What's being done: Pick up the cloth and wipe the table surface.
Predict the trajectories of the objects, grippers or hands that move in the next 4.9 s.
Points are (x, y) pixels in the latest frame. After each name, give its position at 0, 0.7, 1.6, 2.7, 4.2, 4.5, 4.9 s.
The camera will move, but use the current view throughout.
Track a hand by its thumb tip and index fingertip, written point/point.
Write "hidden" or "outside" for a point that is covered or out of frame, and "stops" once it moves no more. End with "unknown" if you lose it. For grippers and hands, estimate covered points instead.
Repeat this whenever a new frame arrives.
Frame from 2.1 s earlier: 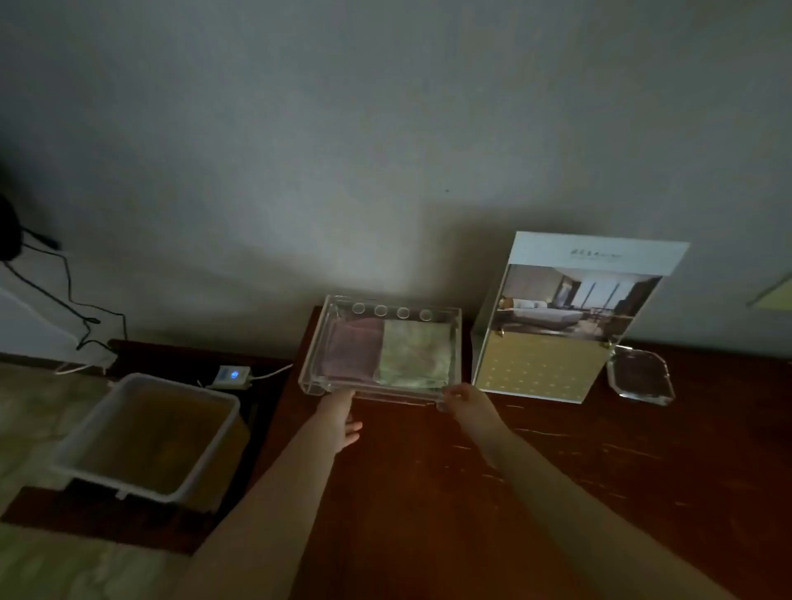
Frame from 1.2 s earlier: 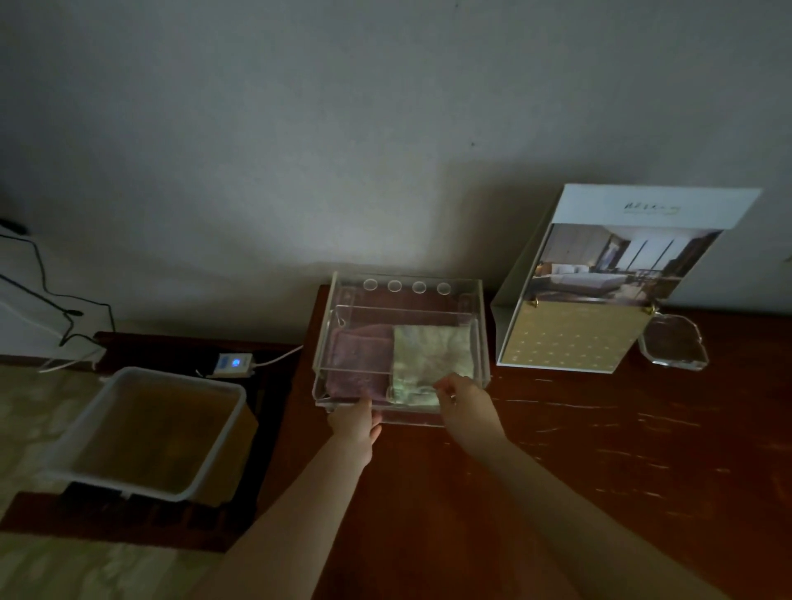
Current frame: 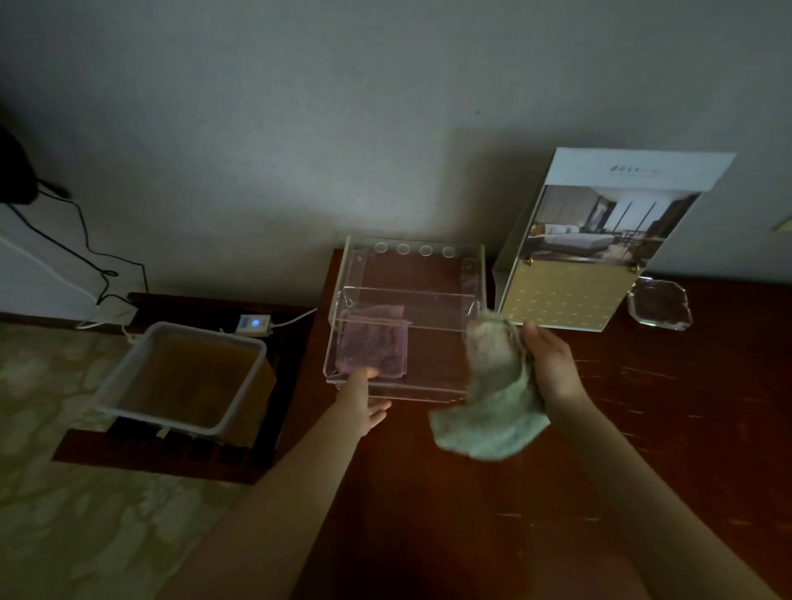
light green cloth: (495, 393) (463, 413) (445, 394) (424, 380) (436, 569) outside (537, 579)
clear acrylic drawer: (403, 345) (411, 304) (410, 290) (420, 287) stops
left hand: (382, 374)/(375, 383) (383, 345)/(386, 337) (335, 313)/(319, 311) (363, 332)/(329, 294) (451, 381)/(465, 391) (436, 362)/(450, 360) (384, 345)/(392, 332)
right hand: (523, 321)/(499, 344) (463, 372)/(450, 358) (452, 352)/(455, 335) (454, 340)/(451, 341) (440, 457)/(427, 394) (469, 467)/(477, 429) (480, 478)/(500, 479)

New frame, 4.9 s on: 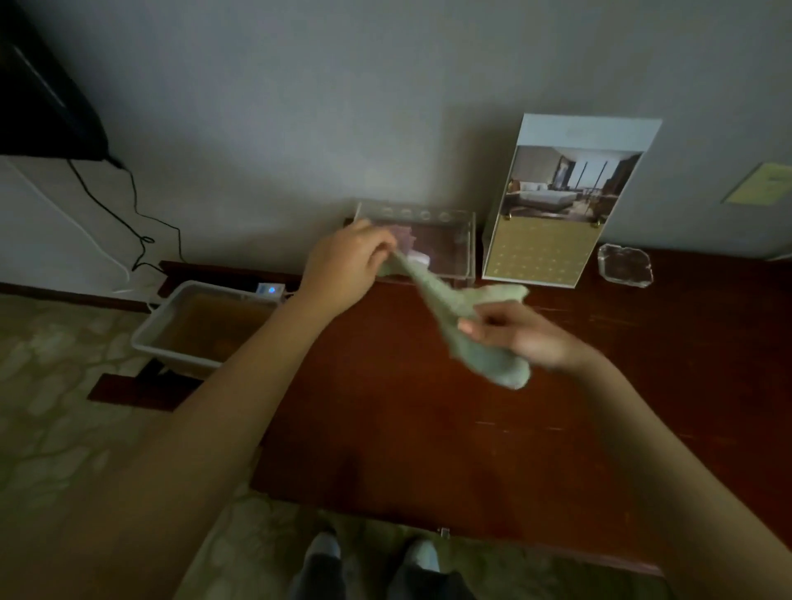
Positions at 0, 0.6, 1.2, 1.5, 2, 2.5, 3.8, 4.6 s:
light green cloth: (473, 328) (441, 400) (322, 454) (412, 373) (296, 440) (455, 452) (357, 370) (487, 337)
left hand: (384, 246)/(390, 241) (295, 393)/(286, 377) (287, 381)/(287, 384) (275, 377)/(281, 377) (274, 384)/(281, 390) (296, 402)/(294, 386) (325, 365)/(304, 353) (320, 362)/(295, 348)
right hand: (449, 322)/(468, 344) (432, 395)/(437, 368) (293, 464)/(304, 432) (388, 365)/(408, 344) (251, 454)/(271, 427) (436, 448)/(465, 430) (336, 394)/(326, 371) (467, 343)/(467, 320)

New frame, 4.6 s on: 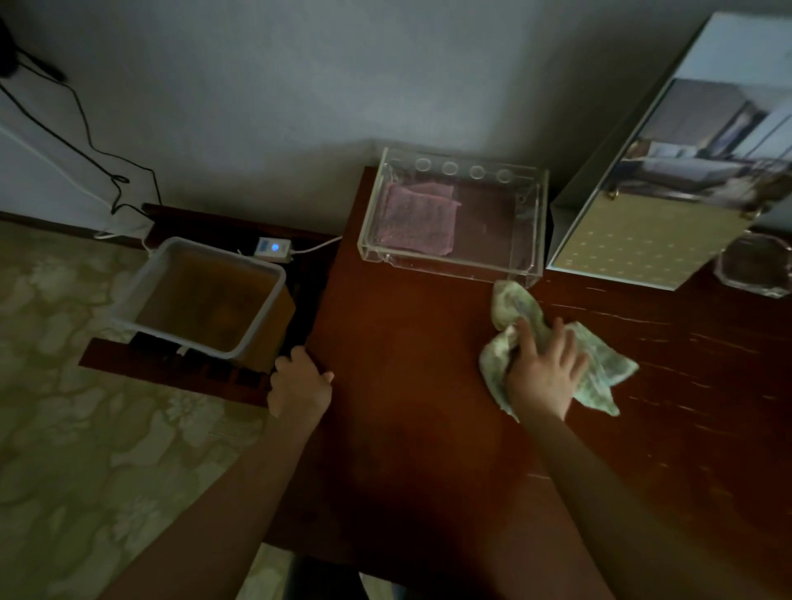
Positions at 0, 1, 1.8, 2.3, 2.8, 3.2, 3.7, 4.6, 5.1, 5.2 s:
light green cloth: (548, 353) (606, 366) (490, 343) (396, 384) (570, 557) (417, 519) (528, 527) outside (680, 593) (673, 598)
left hand: (330, 371)/(299, 348) (350, 425)/(338, 335) (351, 424)/(332, 340) (344, 401)/(333, 333) (348, 463)/(351, 405) (332, 480)/(344, 424) (331, 469)/(349, 417) (579, 489)/(552, 437) (603, 523)/(583, 458) (604, 528)/(579, 460)
right hand: (520, 357)/(522, 323) (569, 367)/(578, 338) (457, 354)/(458, 325) (368, 413)/(362, 372) (528, 548)/(543, 509) (380, 546)/(389, 485) (487, 516)/(511, 479) outside outside/(641, 577) outside/(636, 590)

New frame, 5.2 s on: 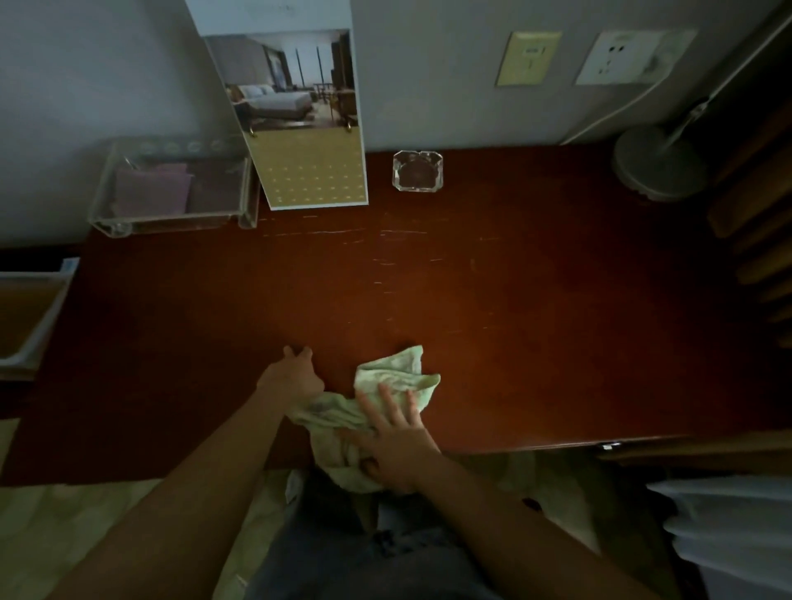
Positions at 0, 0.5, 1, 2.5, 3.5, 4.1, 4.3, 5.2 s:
light green cloth: (368, 414) (575, 361) (350, 370) (481, 390) (410, 389) (551, 397) (496, 362) (738, 379)
left hand: (313, 381)/(304, 342) (298, 392)/(304, 347) (291, 391)/(305, 352) (247, 368)/(291, 322) (260, 371)/(289, 325) (288, 376)/(302, 327) (330, 370)/(334, 326) (518, 375)/(493, 328)
right hand: (362, 457)/(341, 418) (540, 361)/(559, 337) (332, 414)/(328, 368) (440, 389)/(463, 362) (369, 415)/(386, 378) (515, 382)/(537, 369) (452, 367)/(471, 346) (696, 381)/(717, 361)

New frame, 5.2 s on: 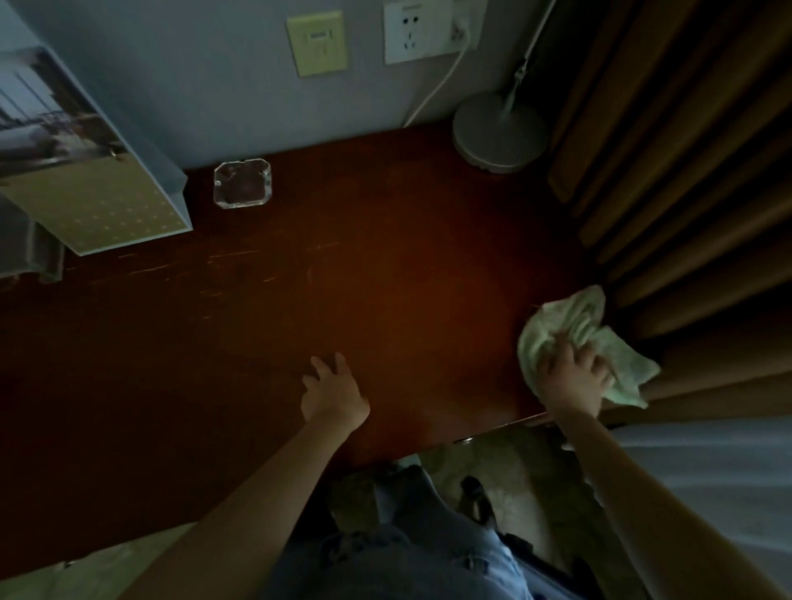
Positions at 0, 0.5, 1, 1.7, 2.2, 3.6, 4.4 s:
light green cloth: (579, 349) (418, 395) (597, 337) (574, 305) (440, 323) (195, 369) (153, 357)
left hand: (362, 390)/(334, 345) (357, 388)/(338, 345) (358, 394)/(338, 343) (345, 394)/(339, 347) (326, 396)/(337, 343) (122, 372)/(117, 332) (72, 366)/(74, 343)
right hand: (542, 358)/(562, 333) (433, 427)/(409, 398) (564, 352)/(585, 327) (548, 326)/(556, 314) (412, 346)/(422, 318) (173, 400)/(186, 381) (112, 391)/(113, 360)

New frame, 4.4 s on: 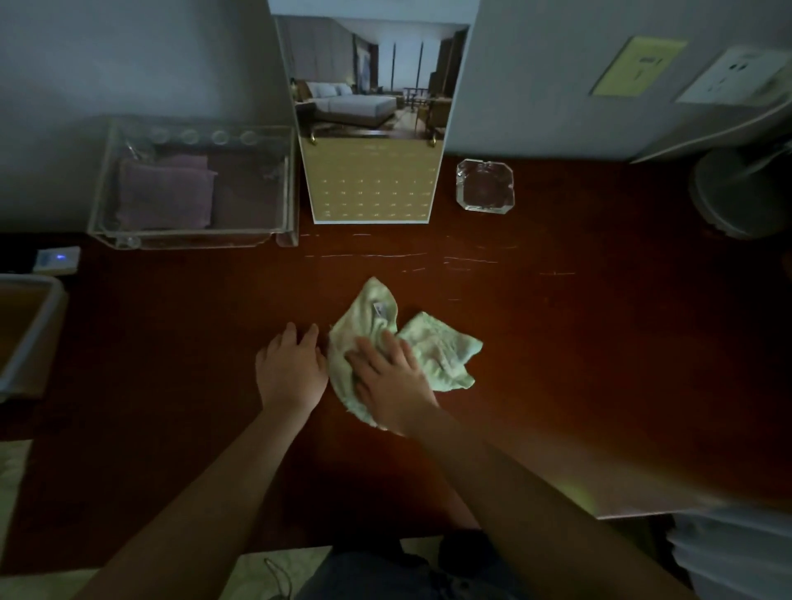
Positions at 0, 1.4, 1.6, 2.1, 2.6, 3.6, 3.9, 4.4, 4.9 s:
light green cloth: (394, 353) (463, 320) (559, 347) (382, 350) (386, 310) (367, 289) (469, 308) (357, 297) (481, 322)
left hand: (317, 343)/(309, 317) (308, 350)/(303, 317) (309, 357)/(299, 319) (296, 338)/(287, 304) (259, 316)/(242, 309) (278, 286)/(269, 256) (280, 288)/(273, 259) (281, 284)/(272, 255) (276, 295)/(276, 259)
right hand: (356, 379)/(349, 345) (426, 321)/(440, 288) (525, 334)/(550, 316) (336, 362)/(338, 333) (352, 291)/(366, 262) (324, 282)/(330, 257) (441, 281)/(462, 264) (310, 294)/(315, 267) (458, 292)/(476, 270)

